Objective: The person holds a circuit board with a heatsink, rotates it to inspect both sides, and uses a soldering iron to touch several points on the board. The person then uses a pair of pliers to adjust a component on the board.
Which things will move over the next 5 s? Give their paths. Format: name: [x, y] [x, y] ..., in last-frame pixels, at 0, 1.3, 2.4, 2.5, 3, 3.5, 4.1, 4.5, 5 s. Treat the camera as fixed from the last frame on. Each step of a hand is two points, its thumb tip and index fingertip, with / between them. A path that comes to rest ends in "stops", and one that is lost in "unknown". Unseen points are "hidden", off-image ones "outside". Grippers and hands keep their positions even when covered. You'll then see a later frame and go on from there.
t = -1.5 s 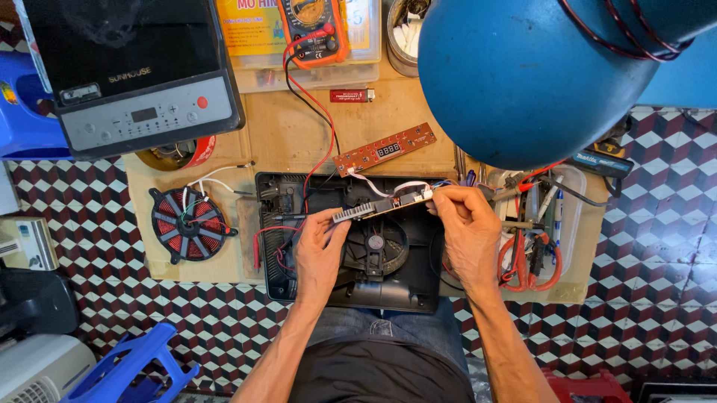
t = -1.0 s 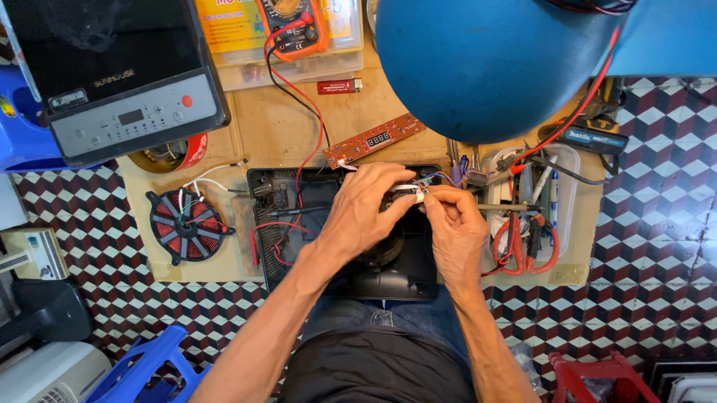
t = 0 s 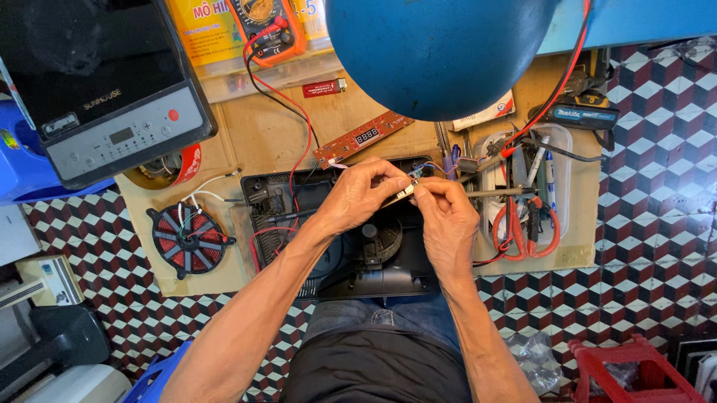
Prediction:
circuit board with heatsink: [392, 199] [373, 203] [373, 203] [373, 205] [386, 214] [393, 219] [394, 218] [392, 218] [398, 223]
red display board with ribbon cable: [363, 138] [363, 138] [363, 138] [363, 138] [363, 138] [361, 137] [300, 103] [300, 139] [300, 139]
left hand: [404, 181]/[404, 182] [403, 176]/[398, 177] [331, 216]/[332, 207] [330, 212]/[331, 202] [368, 173]/[367, 183] [361, 167]/[361, 179] [317, 116]/[308, 106] [344, 230]/[330, 217] [357, 240]/[355, 230]
right hand: [418, 189]/[418, 185] [417, 186]/[418, 184] [425, 196]/[425, 186] [427, 199]/[427, 188] [436, 211]/[433, 196] [444, 223]/[439, 209] [444, 222]/[433, 201] [430, 214]/[432, 200] [443, 203]/[440, 203]

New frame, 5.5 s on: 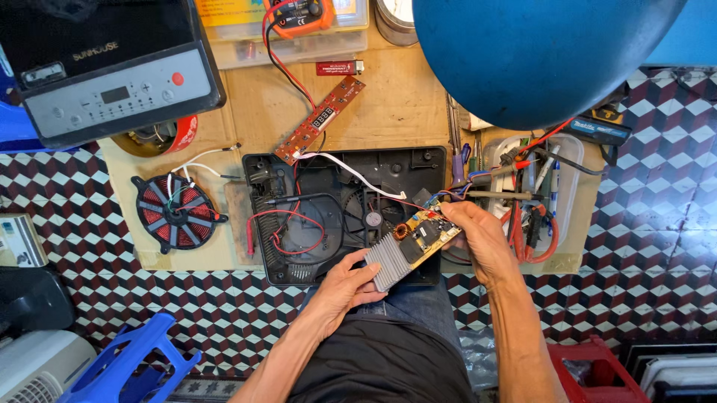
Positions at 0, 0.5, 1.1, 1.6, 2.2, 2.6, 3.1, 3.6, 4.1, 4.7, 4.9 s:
circuit board with heatsink: [413, 243] [410, 241] [413, 246] [411, 246] [409, 248] [412, 250] [407, 243] [420, 206] [417, 186] [410, 186] [412, 183]
left hand: [374, 265]/[371, 255] [387, 269]/[376, 252] [433, 226]/[434, 216] [426, 226]/[429, 218] [427, 224]/[430, 219] [428, 228]/[431, 222] [357, 165]/[351, 142] [412, 259]/[380, 196] [381, 201]/[401, 197] [358, 186]/[405, 200] [359, 182]/[403, 196]
right hand: [447, 205]/[441, 215] [431, 231]/[429, 218] [421, 233]/[425, 226] [421, 232]/[425, 224] [422, 233]/[424, 225] [425, 231]/[425, 223] [426, 234]/[425, 222] [460, 197]/[446, 184] [478, 158]/[459, 155] [452, 174]/[460, 154] [457, 170]/[465, 152]

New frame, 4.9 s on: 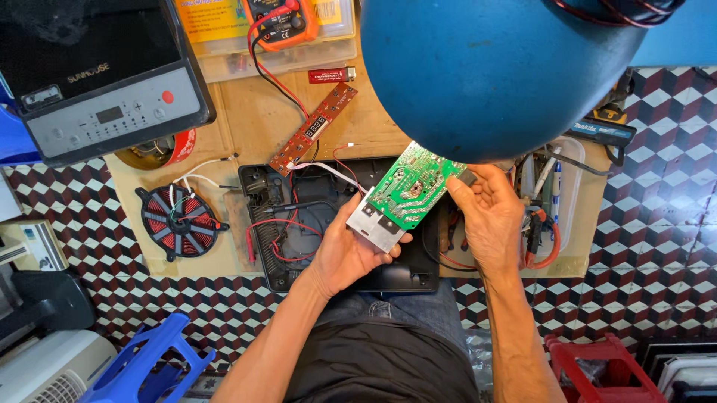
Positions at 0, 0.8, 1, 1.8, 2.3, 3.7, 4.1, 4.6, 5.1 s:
left hand: [353, 194]/[398, 207] [350, 180]/[391, 195] [349, 180]/[394, 197] [351, 177]/[391, 195] [351, 175]/[390, 194] [351, 178]/[391, 196] stops
right hand: [450, 181]/[458, 162] [452, 180]/[467, 158] [452, 180]/[467, 157] [454, 180]/[469, 160] [455, 182]/[470, 158] [453, 184]/[467, 166] [476, 177]/[470, 171] stops

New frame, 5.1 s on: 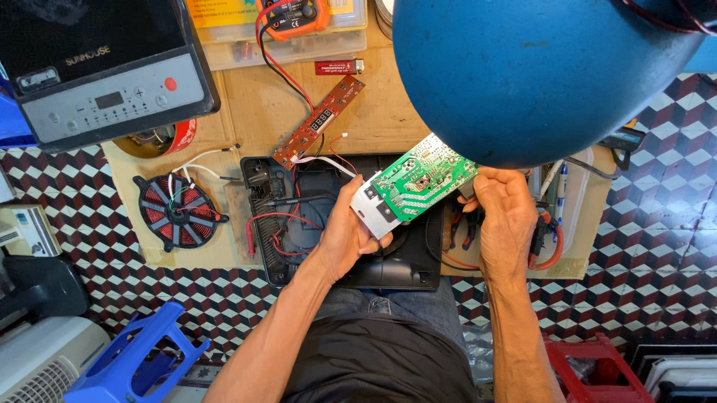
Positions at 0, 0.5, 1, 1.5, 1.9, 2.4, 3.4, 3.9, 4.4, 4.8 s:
circuit board with heatsink: [413, 184] [414, 184] [403, 172] stops
left hand: [356, 176]/[395, 195] [357, 176]/[397, 197] [348, 148]/[373, 188] [361, 157]/[375, 159] [357, 156]/[378, 157] [370, 177]/[379, 171] [368, 173]/[378, 171] [367, 172]/[379, 171] [367, 171]/[378, 163] [366, 171]/[376, 162]
right hand: [481, 178]/[475, 173] [484, 176]/[476, 173] [454, 186]/[462, 177] [445, 189]/[455, 181] stops

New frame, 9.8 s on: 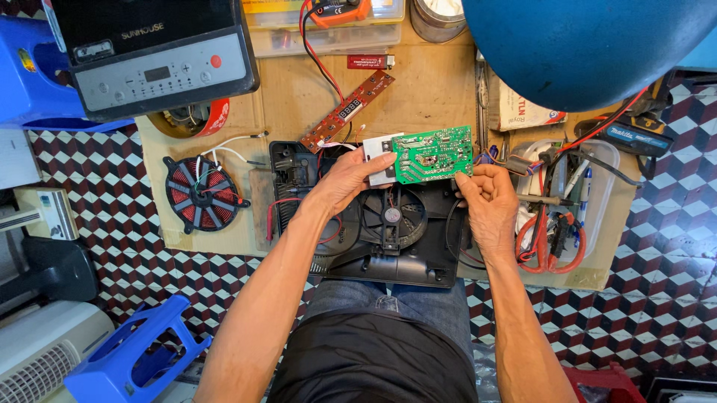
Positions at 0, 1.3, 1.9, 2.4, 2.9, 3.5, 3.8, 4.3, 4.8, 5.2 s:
circuit board with heatsink: [418, 156] [419, 156] [419, 157] [419, 157] [419, 156] [416, 163] [421, 154] [439, 154] [429, 193] [428, 191]
left hand: [390, 157]/[398, 149] [390, 158]/[398, 149] [391, 158]/[399, 151] [391, 157]/[399, 151] [391, 158]/[399, 152] [384, 166]/[393, 155] [380, 157]/[395, 144] [395, 178]/[405, 155] [378, 215]/[418, 203] [376, 224]/[407, 189]
right hand: [460, 177]/[470, 172] [461, 178]/[471, 173] [462, 177]/[471, 173] [462, 177]/[471, 172] [462, 177]/[472, 172] [465, 185]/[472, 177] [506, 165]/[509, 162] [520, 151]/[497, 144] [490, 181]/[482, 173] [489, 191]/[489, 177]

